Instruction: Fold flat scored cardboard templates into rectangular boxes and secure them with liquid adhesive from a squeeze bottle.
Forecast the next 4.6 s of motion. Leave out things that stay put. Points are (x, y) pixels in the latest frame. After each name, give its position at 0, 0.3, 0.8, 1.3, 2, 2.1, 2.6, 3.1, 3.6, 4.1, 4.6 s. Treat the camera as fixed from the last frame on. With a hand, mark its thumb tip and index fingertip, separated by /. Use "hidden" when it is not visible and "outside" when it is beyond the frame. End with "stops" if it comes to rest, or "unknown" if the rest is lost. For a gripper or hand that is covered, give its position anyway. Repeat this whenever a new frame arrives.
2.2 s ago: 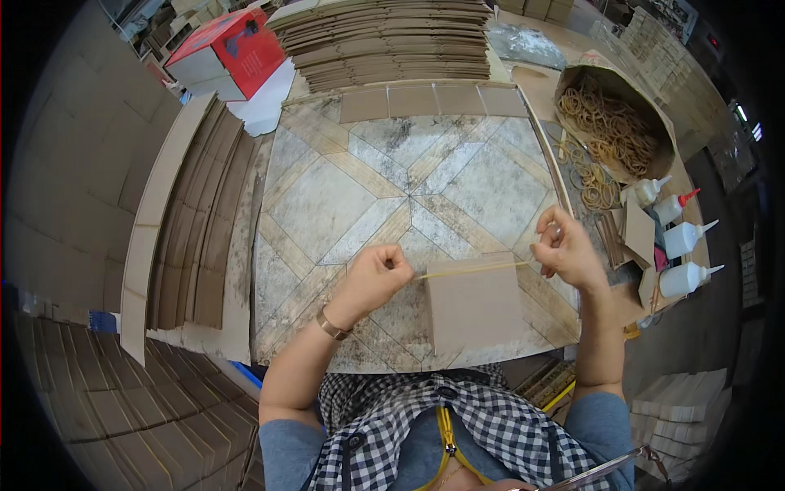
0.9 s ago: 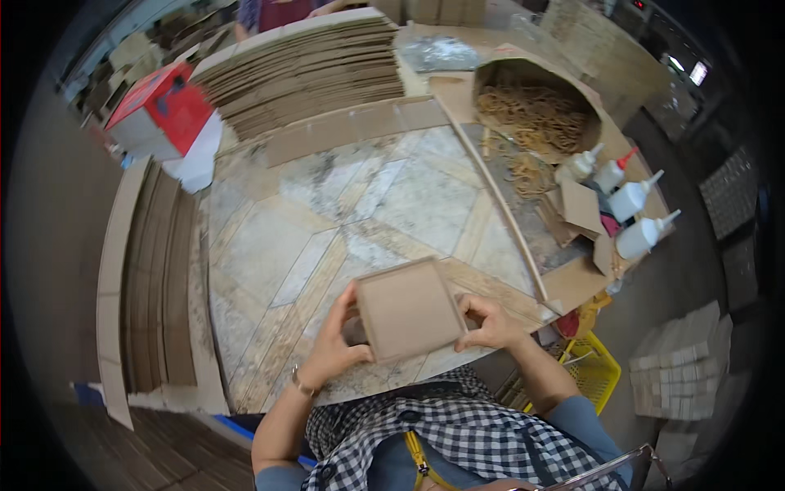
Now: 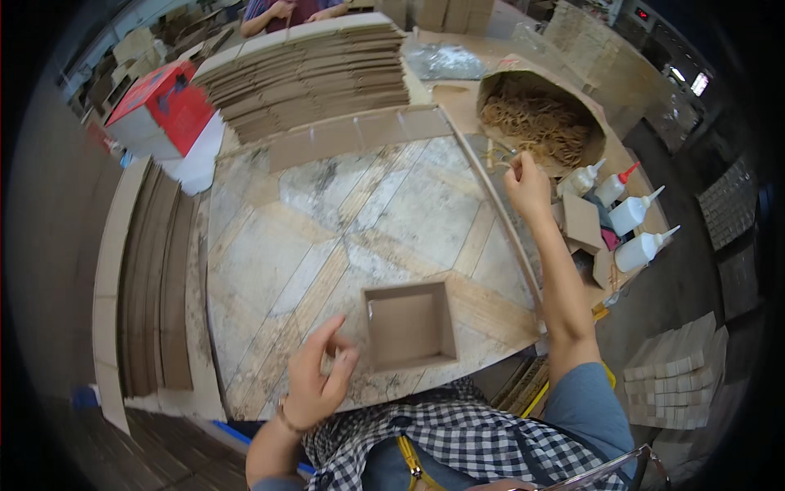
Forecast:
small open cardboard box: (408, 325) (408, 325) (407, 320) (408, 331) outside outside outside stops
scored cardboard template / box: (358, 133) (358, 133) (358, 133) (358, 133) (358, 133) (358, 133) (358, 133) (358, 133) (354, 134) (356, 126) (332, 172)
square cardboard base piece: (581, 221) (581, 221) (581, 221) (581, 221) (581, 221) (581, 221) (581, 221) (581, 221) (572, 211) (572, 215) (565, 203)
yellow rubber band: (508, 164) (399, 336) (411, 341) hidden hidden hidden hidden hidden hidden hidden hidden
left hand: (356, 354)/(336, 309) (384, 348)/(386, 307) (358, 336)/(360, 278) (354, 332)/(350, 290) outside outside outside (239, 338)/(234, 324) (278, 173)/(272, 160) (266, 144)/(275, 147) (236, 205)/(244, 198)
right hand: (510, 173)/(510, 169) (423, 328)/(416, 318) (462, 319)/(452, 278) (460, 334)/(439, 279) (321, 428)/(297, 418) (330, 424)/(307, 415) (383, 356)/(369, 345) (568, 213)/(591, 190) (561, 245)/(588, 205) (563, 253)/(585, 209) (547, 242)/(544, 222)

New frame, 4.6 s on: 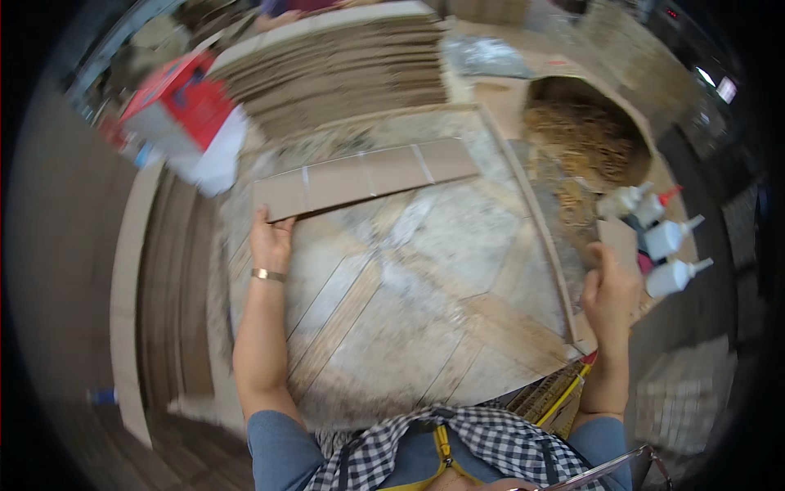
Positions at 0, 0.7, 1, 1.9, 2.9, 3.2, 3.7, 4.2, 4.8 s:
scored cardboard template / box: (365, 177) (351, 401) (343, 408) (338, 422) (483, 368) (472, 350) (473, 359) (478, 367) (474, 373)
square cardboard base piece: (617, 245) (299, 422) (307, 420) (290, 409) (430, 362) (448, 339) hidden hidden hidden
yellow rubber band: hidden hidden hidden hidden hidden hidden hidden (553, 161) (439, 343)
left hand: (260, 207)/(269, 199) (299, 438)/(307, 422) (299, 437)/(306, 422) (333, 443)/(274, 417) (398, 395)/(405, 345) (419, 372)/(423, 318) (419, 389)/(424, 343) (434, 396)/(435, 357) (423, 338)/(413, 347)
right hand: (589, 275)/(589, 253) (352, 402)/(330, 396) (353, 414)/(335, 408) (320, 389)/(304, 378) (517, 381)/(521, 366) (488, 372)/(498, 340) (514, 319)/(517, 290) (560, 179)/(560, 173) (470, 331)/(469, 319)

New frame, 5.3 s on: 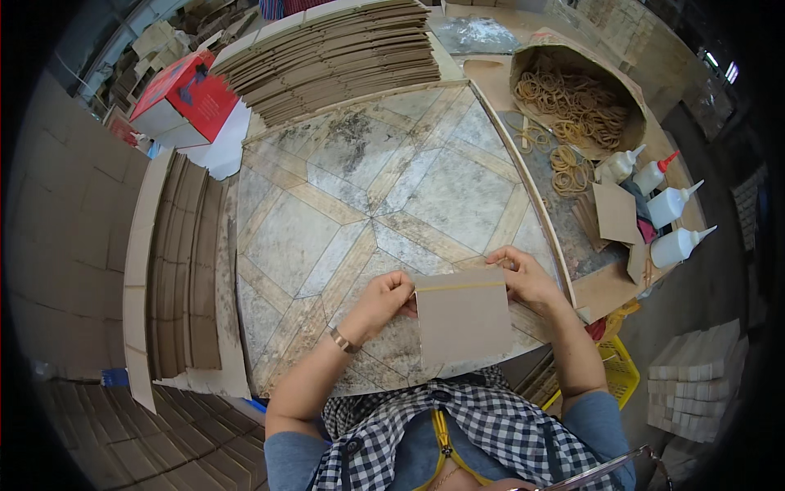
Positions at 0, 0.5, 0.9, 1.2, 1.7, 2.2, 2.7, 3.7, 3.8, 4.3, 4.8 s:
scored cardboard template / box: (462, 317) (443, 311) (445, 324) (444, 328) (432, 307) (432, 307) (432, 307) (436, 309) (423, 315) (277, 477) outside
square cardboard base piece: hidden (443, 308) (445, 323) (444, 328) (432, 308) (432, 308) (432, 308) (431, 308) (417, 316) hidden hidden
yellow rubber band: (460, 285) (444, 326) (444, 279) hidden hidden hidden hidden hidden hidden hidden hidden
yellow rubber band: hidden hidden hidden hidden hidden (558, 158) (422, 349) (431, 268) hidden hidden hidden
left hand: (413, 284)/(413, 292) (403, 333)/(398, 263) (404, 292)/(404, 262) (406, 338)/(390, 281) (384, 342)/(373, 302) (394, 362)/(390, 327) (358, 359)/(367, 342) (375, 312)/(378, 277) (391, 314)/(375, 277) (310, 484)/(294, 479) outside
right hand: (497, 275)/(490, 265) (496, 309)/(483, 260) (482, 285)/(470, 270) (480, 368)/(481, 332) (548, 165)/(552, 167) (564, 158)/(565, 150) (487, 334)/(487, 325) (506, 301)/(472, 243) (469, 324)/(457, 256) (327, 397)/(315, 377) (337, 343)/(325, 341)

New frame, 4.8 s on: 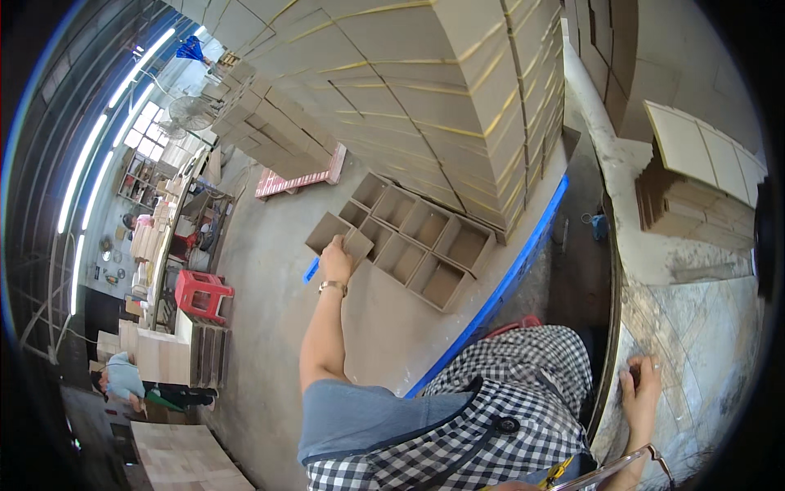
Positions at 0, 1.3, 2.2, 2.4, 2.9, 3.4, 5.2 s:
left hand: (341, 251)/(342, 237) (347, 260)/(347, 250) (359, 263)/(375, 258) (373, 257)/(386, 258) (392, 280)/(400, 282) (424, 237)/(407, 231) unknown
right hand: (627, 378)/(634, 368) (632, 373)/(635, 376) (629, 380)/(632, 380) (628, 379)/(632, 380) (626, 384)/(629, 383) (622, 444)/(625, 441) unknown

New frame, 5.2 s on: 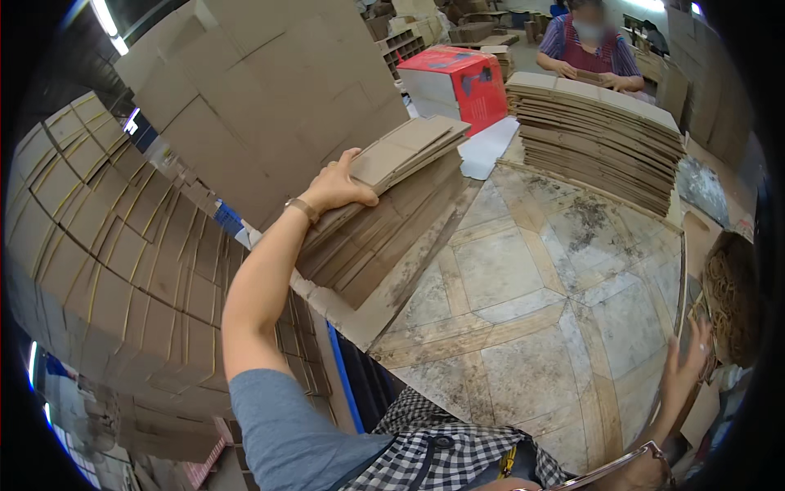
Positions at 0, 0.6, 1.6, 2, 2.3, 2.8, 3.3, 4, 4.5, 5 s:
bunch of flat scored cardboard templates: (374, 168) (582, 299) (597, 230) (593, 251) (593, 253) (585, 291) (577, 307) (563, 347) (570, 344) (584, 327)
left hand: (375, 203)/(362, 151) (561, 326)/(603, 282) (540, 238)/(572, 210) (536, 252)/(571, 225) (538, 257)/(571, 225) (528, 297)/(564, 264) (511, 314)/(549, 284) (478, 374)/(523, 344) (482, 330)/(488, 310) (499, 321)/(506, 317)
right hand: (680, 344)/(695, 322) (621, 363)/(639, 295) (644, 284)/(641, 231) (642, 301)/(641, 249) (642, 300)/(642, 247) (629, 347)/(639, 291) (619, 376)/(633, 316) (586, 435)/(613, 376) (569, 451)/(590, 428) (560, 444)/(580, 423)

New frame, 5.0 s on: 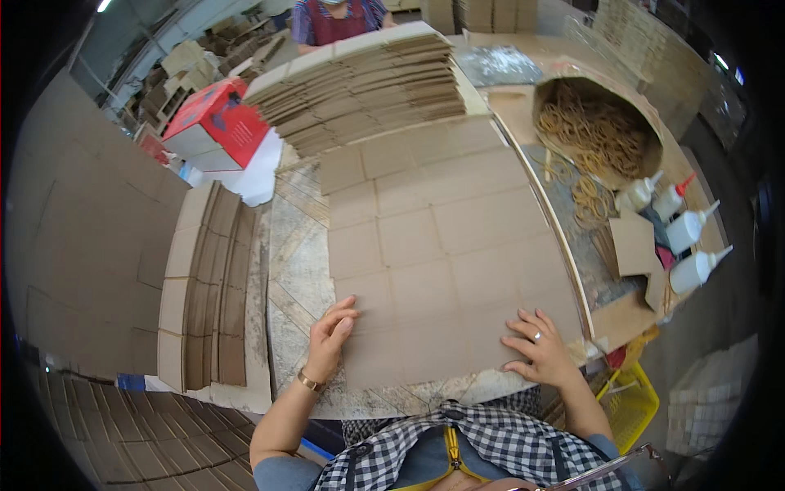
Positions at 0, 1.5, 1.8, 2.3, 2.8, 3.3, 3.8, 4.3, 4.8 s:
bunch of flat scored cardboard templates: (442, 264) (439, 251) (439, 251) (439, 251) (439, 251) (439, 251) (445, 253) (446, 245) (448, 245)
single flat scored cardboard template: (411, 146) (418, 148) (415, 138) (241, 148) (176, 268) (178, 292) stops
white glue squeeze bottle: (692, 271) (692, 271) (692, 271) (696, 266) (699, 259) (695, 264) (687, 277) (640, 244) (614, 176)
left hand: (349, 320)/(357, 311) (375, 176)/(378, 154) (370, 157)/(383, 135) (183, 212)/(186, 202) (173, 331)/(165, 330) (282, 276)/(272, 259) (321, 221)/(332, 218) (319, 164)/(332, 164) (319, 177)/(327, 174)
right hand: (506, 371)/(507, 343) (664, 312)/(666, 306) (684, 313)/(682, 306) (697, 282)/(692, 254) (700, 282)/(698, 251) (699, 278)/(698, 252) (693, 302)/(692, 266) (661, 272)/(656, 237) (633, 190)/(630, 174)

